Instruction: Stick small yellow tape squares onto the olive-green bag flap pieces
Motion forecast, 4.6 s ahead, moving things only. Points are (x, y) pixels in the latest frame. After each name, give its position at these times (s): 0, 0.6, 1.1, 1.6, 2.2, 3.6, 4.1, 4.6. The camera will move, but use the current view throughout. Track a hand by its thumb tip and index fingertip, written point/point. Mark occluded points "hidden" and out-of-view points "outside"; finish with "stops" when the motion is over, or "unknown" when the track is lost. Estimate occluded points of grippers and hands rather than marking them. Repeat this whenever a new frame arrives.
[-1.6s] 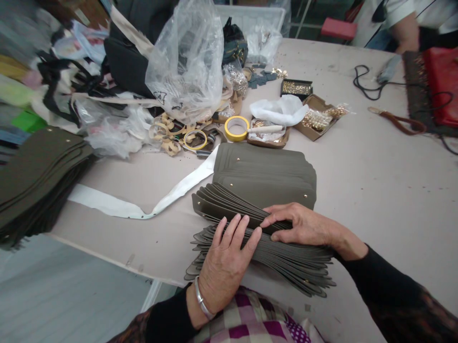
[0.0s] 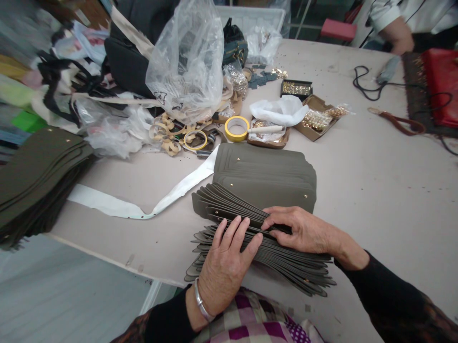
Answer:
left hand: (245, 249)/(260, 237) (247, 249)/(260, 235) (247, 249)/(260, 238) (246, 248)/(260, 236) (247, 249)/(258, 240) (241, 252)/(253, 247) stops
right hand: (276, 233)/(261, 230) (276, 240)/(263, 234) (278, 232)/(264, 235) (278, 241)/(265, 236) (279, 234)/(265, 238) (274, 243)/(267, 242) (275, 248)/(264, 243) (274, 251)/(264, 243)

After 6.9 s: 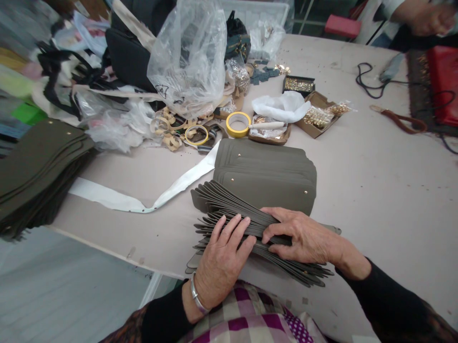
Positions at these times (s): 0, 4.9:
stack of olive-green bag flaps: (261, 237) (252, 210)
left hand: (244, 247)/(254, 240) (222, 209)/(207, 189)
right hand: (276, 247)/(265, 245) (290, 227)/(316, 214)

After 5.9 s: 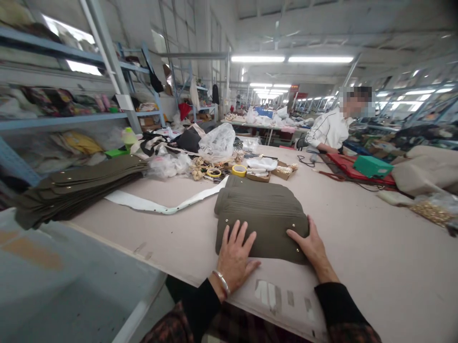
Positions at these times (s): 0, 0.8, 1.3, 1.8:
stack of olive-green bag flaps: (262, 227) (258, 227) (261, 238) (259, 245)
left hand: (258, 259)/(255, 232) (263, 252)/(265, 248) (222, 193)/(210, 188) (222, 195)/(220, 192)
right hand: (288, 229)/(309, 215) (255, 198)/(254, 192) (297, 188)/(302, 187) (308, 198)/(303, 202)

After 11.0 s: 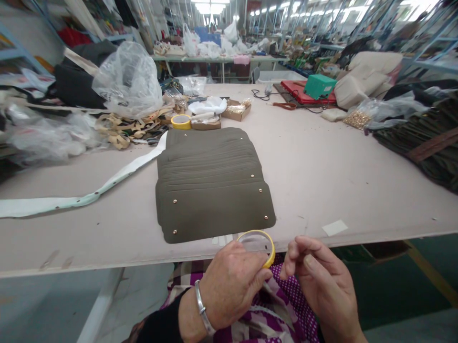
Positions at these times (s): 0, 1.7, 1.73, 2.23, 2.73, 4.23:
thin yellow tape roll: (255, 251) hidden hidden (222, 206) (217, 209) (212, 207)
small yellow tape square: hidden hidden hidden (281, 222) (266, 216) hidden

